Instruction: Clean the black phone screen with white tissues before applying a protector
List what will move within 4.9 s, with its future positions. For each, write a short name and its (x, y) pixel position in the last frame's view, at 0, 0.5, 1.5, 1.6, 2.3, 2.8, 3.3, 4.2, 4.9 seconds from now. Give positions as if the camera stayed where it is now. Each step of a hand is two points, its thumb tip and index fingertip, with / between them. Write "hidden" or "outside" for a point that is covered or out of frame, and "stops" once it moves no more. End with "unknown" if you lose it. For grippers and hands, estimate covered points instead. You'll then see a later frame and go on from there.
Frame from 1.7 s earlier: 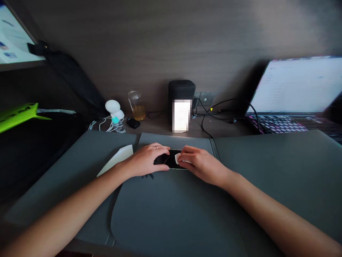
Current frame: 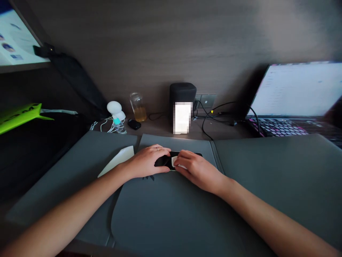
folded white tissue: (175, 161) (184, 152) (176, 161) (185, 151) (173, 159) (175, 156) (178, 156) (185, 149) (177, 156)
right hand: (180, 161)/(178, 164) (183, 159)/(181, 161) (181, 162)/(179, 165) (184, 157)/(183, 160) (176, 163)/(172, 164) (176, 162)/(172, 164) (180, 160)/(176, 162) (187, 154)/(182, 155) (183, 159)/(178, 161)

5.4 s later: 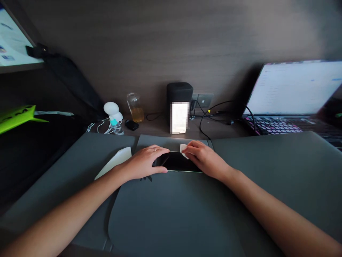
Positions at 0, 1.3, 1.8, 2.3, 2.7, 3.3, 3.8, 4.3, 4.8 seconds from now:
folded white tissue: (183, 150) (171, 163) (181, 150) (174, 159) (170, 161) (174, 153) (165, 163) (174, 152) (166, 162)
right hand: (183, 157)/(179, 158) (179, 163)/(174, 165) (181, 158)/(178, 160) (180, 162)/(175, 163) (178, 163)/(174, 166) (175, 164)/(170, 162) (172, 170)/(166, 167) (172, 171)/(167, 160) (172, 169)/(166, 165)

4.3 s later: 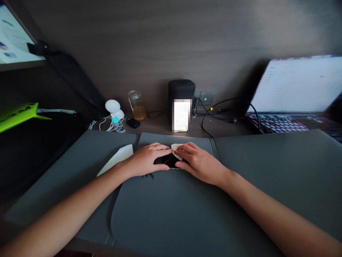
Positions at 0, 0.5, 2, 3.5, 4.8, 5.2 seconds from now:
folded white tissue: (176, 149) (168, 159) (174, 157) (174, 158) (188, 147) (185, 147)
left hand: (169, 167)/(176, 152) (168, 166)/(174, 154) (168, 167)/(174, 149) (168, 167)/(174, 149) (168, 167)/(172, 150) (168, 167)/(172, 146)
right hand: (174, 167)/(169, 157) (174, 166)/(168, 162) (182, 159)/(178, 162) (183, 158)/(180, 161) (187, 153)/(183, 155) (185, 155)/(181, 157)

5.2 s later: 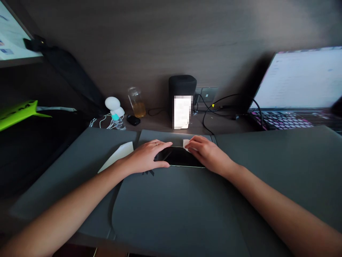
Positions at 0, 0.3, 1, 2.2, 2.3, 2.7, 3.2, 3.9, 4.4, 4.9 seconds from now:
folded white tissue: (186, 144) (176, 151) (172, 155) (186, 145) (182, 149) (181, 149) (174, 156) (173, 157) (181, 149) (183, 149)
right hand: (186, 152)/(182, 154) (183, 155)/(178, 157) (181, 156)/(176, 159) (185, 152)/(182, 155) (183, 154)/(180, 157) (183, 153)/(180, 156) (183, 157)/(179, 160) (181, 157)/(178, 161) (181, 154)/(179, 158) (183, 153)/(180, 157)

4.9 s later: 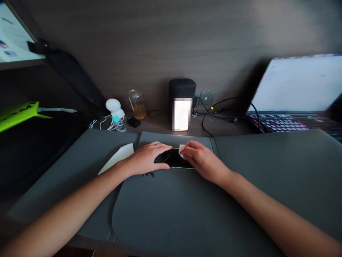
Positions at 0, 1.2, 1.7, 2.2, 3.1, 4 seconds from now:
folded white tissue: (182, 150) (177, 152) (176, 155) (190, 149) (185, 161) (181, 160)
right hand: (182, 154)/(179, 158) (181, 155)/(178, 158) (183, 156)/(179, 160) (189, 155)/(188, 159) (187, 159)/(187, 165) (187, 162)/(186, 166)

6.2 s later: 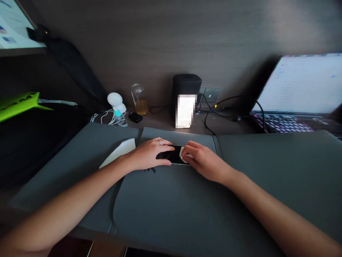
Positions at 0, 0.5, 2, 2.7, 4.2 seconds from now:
folded white tissue: (183, 153) (181, 152) (185, 159) (181, 149) (173, 152)
left hand: (171, 162)/(176, 150) (170, 162)/(176, 148) (171, 162)/(175, 148) (170, 162)/(175, 146) (170, 162)/(175, 141)
right hand: (185, 153)/(186, 157) (185, 151)/(185, 156) (186, 158)/(186, 162) (180, 154)/(178, 156) (173, 172)/(168, 160)

